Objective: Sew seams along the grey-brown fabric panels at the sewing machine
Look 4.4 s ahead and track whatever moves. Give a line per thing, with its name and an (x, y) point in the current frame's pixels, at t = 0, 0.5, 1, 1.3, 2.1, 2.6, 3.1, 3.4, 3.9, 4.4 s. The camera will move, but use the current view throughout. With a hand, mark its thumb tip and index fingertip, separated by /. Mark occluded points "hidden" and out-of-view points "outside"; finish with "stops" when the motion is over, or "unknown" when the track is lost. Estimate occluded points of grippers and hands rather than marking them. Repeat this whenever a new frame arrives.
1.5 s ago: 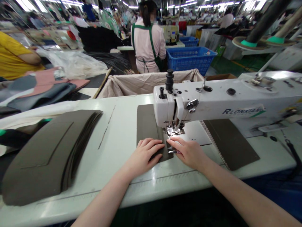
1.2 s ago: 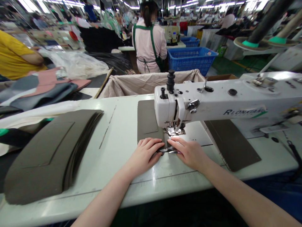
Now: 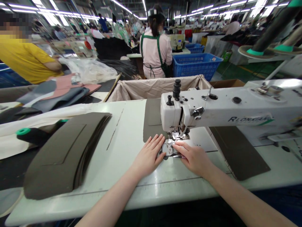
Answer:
grey-brown fabric panel: (153, 119) (154, 120) (154, 121) (152, 124) (153, 184) (154, 192) (152, 192) (153, 193) (154, 196) (151, 194)
thread snips: (178, 156) (179, 156) (180, 155) (181, 154) (224, 188) (208, 205) (207, 205) (208, 207) (208, 202) (214, 215)
right hand: (183, 156)/(174, 146) (183, 156)/(174, 146) (183, 156)/(174, 147) (183, 157)/(175, 148) (220, 189)/(215, 191) (210, 216)/(213, 219) (210, 213)/(214, 218) (209, 215)/(214, 220) (210, 207)/(214, 218) (207, 217)/(205, 207)

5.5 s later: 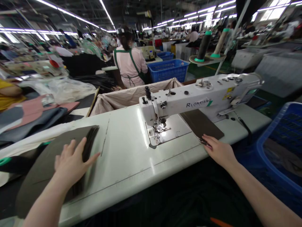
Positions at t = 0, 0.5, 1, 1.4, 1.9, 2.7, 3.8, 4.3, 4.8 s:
grey-brown fabric panel: (202, 125) (169, 172) (149, 169) (156, 167) (155, 164) (155, 164) (149, 147) (144, 134) (141, 126)
thread snips: (206, 143) (183, 144) (162, 144) stops
left hand: (100, 152)/(87, 140) (176, 167)/(178, 150) (152, 161)/(153, 147) (158, 152)/(157, 139) (157, 152)/(156, 137) (156, 151)/(156, 139) (155, 150)/(157, 140) (154, 150)/(156, 140) (153, 148)/(155, 138)
right hand: (206, 144)/(203, 137) outside/(164, 217) (164, 144)/(158, 137) stops

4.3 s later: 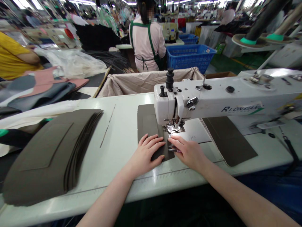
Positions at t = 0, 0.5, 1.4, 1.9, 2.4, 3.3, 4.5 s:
grey-brown fabric panel: (152, 133) (150, 122) (147, 114) (147, 114) (148, 115) (135, 181) (140, 184)
thread snips: (174, 149) (173, 149) (174, 149) (176, 149) (175, 149) (215, 190) (199, 193)
left hand: (162, 156)/(166, 144) (161, 153)/(165, 141) (161, 149)/(162, 133) (162, 150)/(161, 132) (162, 150)/(159, 132) (124, 196)/(135, 180) (189, 199)/(191, 197)
right hand: (176, 150)/(169, 140) (176, 150)/(169, 140) (177, 150)/(169, 139) (177, 150)/(170, 140) (177, 151)/(170, 140) (208, 189)/(206, 194) (201, 202)/(205, 205)

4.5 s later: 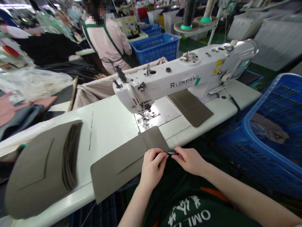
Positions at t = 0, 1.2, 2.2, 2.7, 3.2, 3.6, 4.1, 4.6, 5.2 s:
grey-brown fabric panel: (128, 163) (47, 182) (38, 170) (28, 175) (32, 168) (39, 165) (36, 162) stops
grey-brown fabric panel: (191, 107) (191, 107) (191, 107) (191, 107) (191, 107) (191, 107) (191, 107) (191, 107) (177, 133)
stack of grey-brown fabric panels: (44, 170) (44, 170) (42, 176) (41, 176) (42, 170) (44, 168) (43, 166) stops
thread snips: (173, 153) (141, 153) (59, 211) (49, 117) (63, 117) (72, 117) (71, 128) (189, 133) (174, 174)
left hand: (165, 158)/(167, 156) (40, 182)/(43, 176) (13, 165)/(14, 168) outside/(30, 222) (5, 205)/(22, 200) (7, 219)/(24, 208) (56, 214)/(57, 204) (118, 164)/(119, 158) (155, 135)/(158, 128)
right hand: (174, 157)/(179, 158) (139, 156)/(144, 161) (65, 202)/(61, 203) (42, 123)/(52, 125) unknown

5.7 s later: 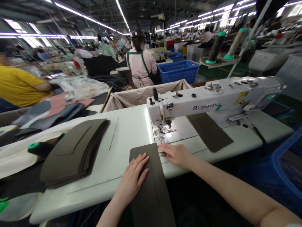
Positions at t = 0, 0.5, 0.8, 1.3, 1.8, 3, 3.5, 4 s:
grey-brown fabric panel: (151, 188) (157, 173) (160, 170) (160, 169) (158, 169) (155, 154) (151, 138) (148, 129)
thread snips: (164, 154) (166, 143) stops
left hand: (149, 171)/(151, 158) (157, 151)/(159, 141) (159, 149)/(161, 138) (159, 149)/(161, 138) (158, 148)/(161, 137) (158, 148)/(161, 141) stops
right hand: (166, 160)/(159, 153) (168, 144)/(163, 137) stops

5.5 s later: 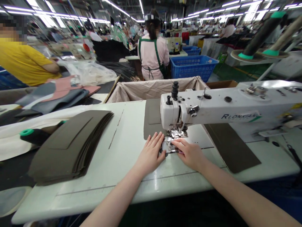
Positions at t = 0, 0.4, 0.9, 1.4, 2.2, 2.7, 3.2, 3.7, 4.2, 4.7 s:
grey-brown fabric panel: (153, 119) (154, 121) (148, 142) (144, 182) (158, 198) (156, 190) (102, 161) (65, 142) (64, 151) (64, 151)
grey-brown fabric panel: (233, 146) (233, 146) (233, 146) (233, 146) (233, 146) (233, 146) (233, 146) (233, 146) (222, 160) (155, 204)
thread snips: (177, 151) (178, 151) (179, 150) (203, 167) (203, 202) (211, 200) (221, 201) (237, 177) (212, 217) (173, 163)
left hand: (164, 152)/(166, 136) (165, 151)/(166, 137) (151, 147)/(147, 137) (125, 188)/(138, 173) (192, 201)/(194, 200) (163, 184)/(160, 166) unknown
right hand: (180, 152)/(172, 143) (179, 152)/(173, 143) (180, 152)/(174, 145) (198, 167)/(194, 167) (202, 209)/(207, 213) (207, 205)/(213, 212) (214, 202)/(213, 199) (230, 176)/(232, 160) (218, 218)/(208, 207) (174, 171)/(167, 160)

